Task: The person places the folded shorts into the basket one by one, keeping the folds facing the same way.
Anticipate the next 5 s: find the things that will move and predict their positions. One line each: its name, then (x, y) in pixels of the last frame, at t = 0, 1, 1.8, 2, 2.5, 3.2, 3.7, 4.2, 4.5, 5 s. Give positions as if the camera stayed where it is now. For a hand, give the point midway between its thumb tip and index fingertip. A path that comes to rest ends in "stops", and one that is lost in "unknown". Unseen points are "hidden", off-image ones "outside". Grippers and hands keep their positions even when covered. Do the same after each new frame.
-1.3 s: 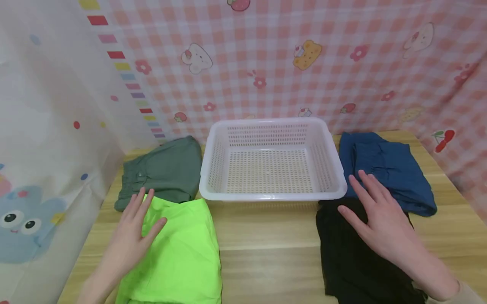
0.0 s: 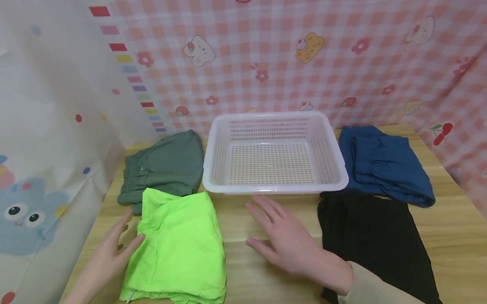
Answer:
neon green shorts: (178, 247) (178, 247) (182, 246) (183, 246) (184, 245) (185, 246) (186, 245) (181, 241) (179, 239) (178, 224)
left hand: (141, 217) (143, 230) (152, 227) (152, 227) (154, 228) (158, 228) (160, 228) (148, 224) (140, 221) (134, 210)
right hand: (245, 219) (220, 229) (220, 241) (220, 241) (216, 236) (215, 237) (214, 237) (210, 228) (211, 227) (214, 210)

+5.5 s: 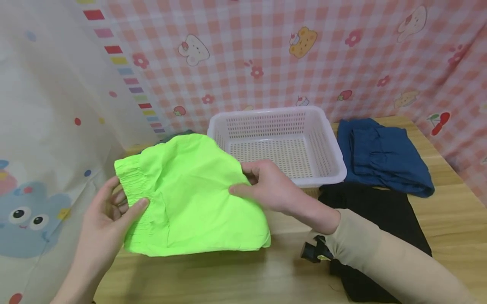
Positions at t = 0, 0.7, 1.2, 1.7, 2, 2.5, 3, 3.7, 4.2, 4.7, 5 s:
neon green shorts: (191, 197) (215, 163) (228, 141) (254, 114) (256, 126) (255, 141) (255, 155) (257, 156) stops
left hand: (146, 185) (169, 149) (185, 123) (220, 101) (227, 109) (231, 124) (225, 140) (233, 159) (235, 165) (235, 164) (236, 148)
right hand: (227, 184) (248, 152) (261, 137) (276, 110) (273, 119) (269, 132) (269, 146) (279, 151) (279, 153) (279, 154) (281, 148)

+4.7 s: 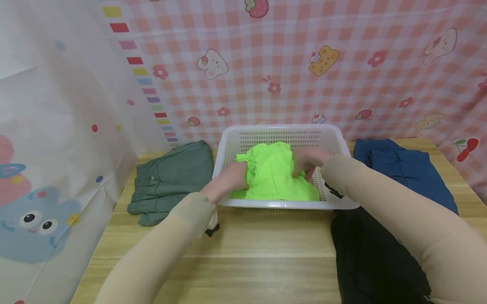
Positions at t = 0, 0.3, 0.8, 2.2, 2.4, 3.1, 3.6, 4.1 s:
left hand: (246, 178) (248, 162) (252, 160) (298, 214) (306, 222) (319, 227) (325, 227) (329, 230)
right hand: (291, 171) (294, 166) (295, 151) (364, 190) (375, 196) (395, 211) (408, 226) (417, 248)

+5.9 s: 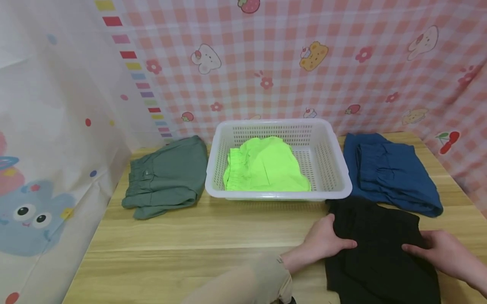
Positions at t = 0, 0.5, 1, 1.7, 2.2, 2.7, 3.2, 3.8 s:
black shorts: (380, 251) (382, 253) (386, 252) (397, 246) (412, 234) (403, 216) (371, 195) (323, 182)
left hand: (339, 225) (341, 223) (342, 220) (352, 218) (359, 206) (347, 192) (317, 176) (278, 167)
right hand: (395, 241) (397, 241) (403, 236) (412, 230) unknown

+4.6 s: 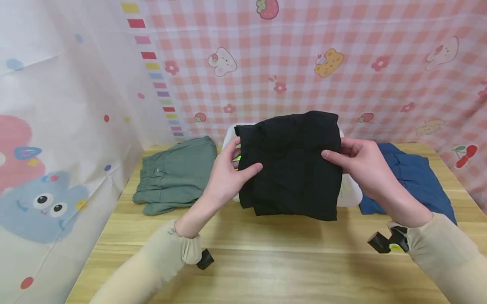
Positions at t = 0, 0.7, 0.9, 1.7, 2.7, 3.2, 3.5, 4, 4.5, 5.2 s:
black shorts: (291, 165) (270, 148) (271, 139) (272, 146) (270, 161) (271, 164) stops
left hand: (256, 152) (236, 135) (238, 128) (242, 134) (243, 152) (244, 155) (244, 157) (244, 158) (245, 162) (246, 164)
right hand: (316, 149) (296, 132) (297, 127) (294, 135) (290, 155) (295, 162) (295, 165) (293, 164) (294, 170) (293, 174)

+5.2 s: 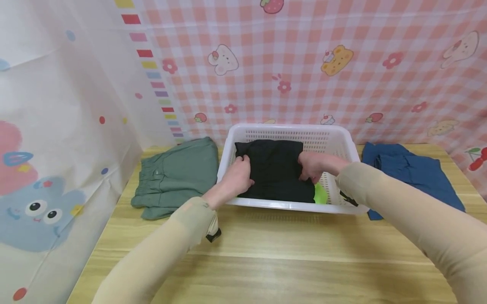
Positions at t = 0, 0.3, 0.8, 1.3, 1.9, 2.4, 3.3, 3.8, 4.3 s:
left hand: (248, 166) (248, 164) (262, 157) (278, 164) (309, 178) (336, 187) (392, 222) (399, 231) (380, 211)
right hand: (297, 177) (300, 175) (304, 159) (329, 161) (368, 168) (405, 169) (436, 181) (440, 187) (436, 187)

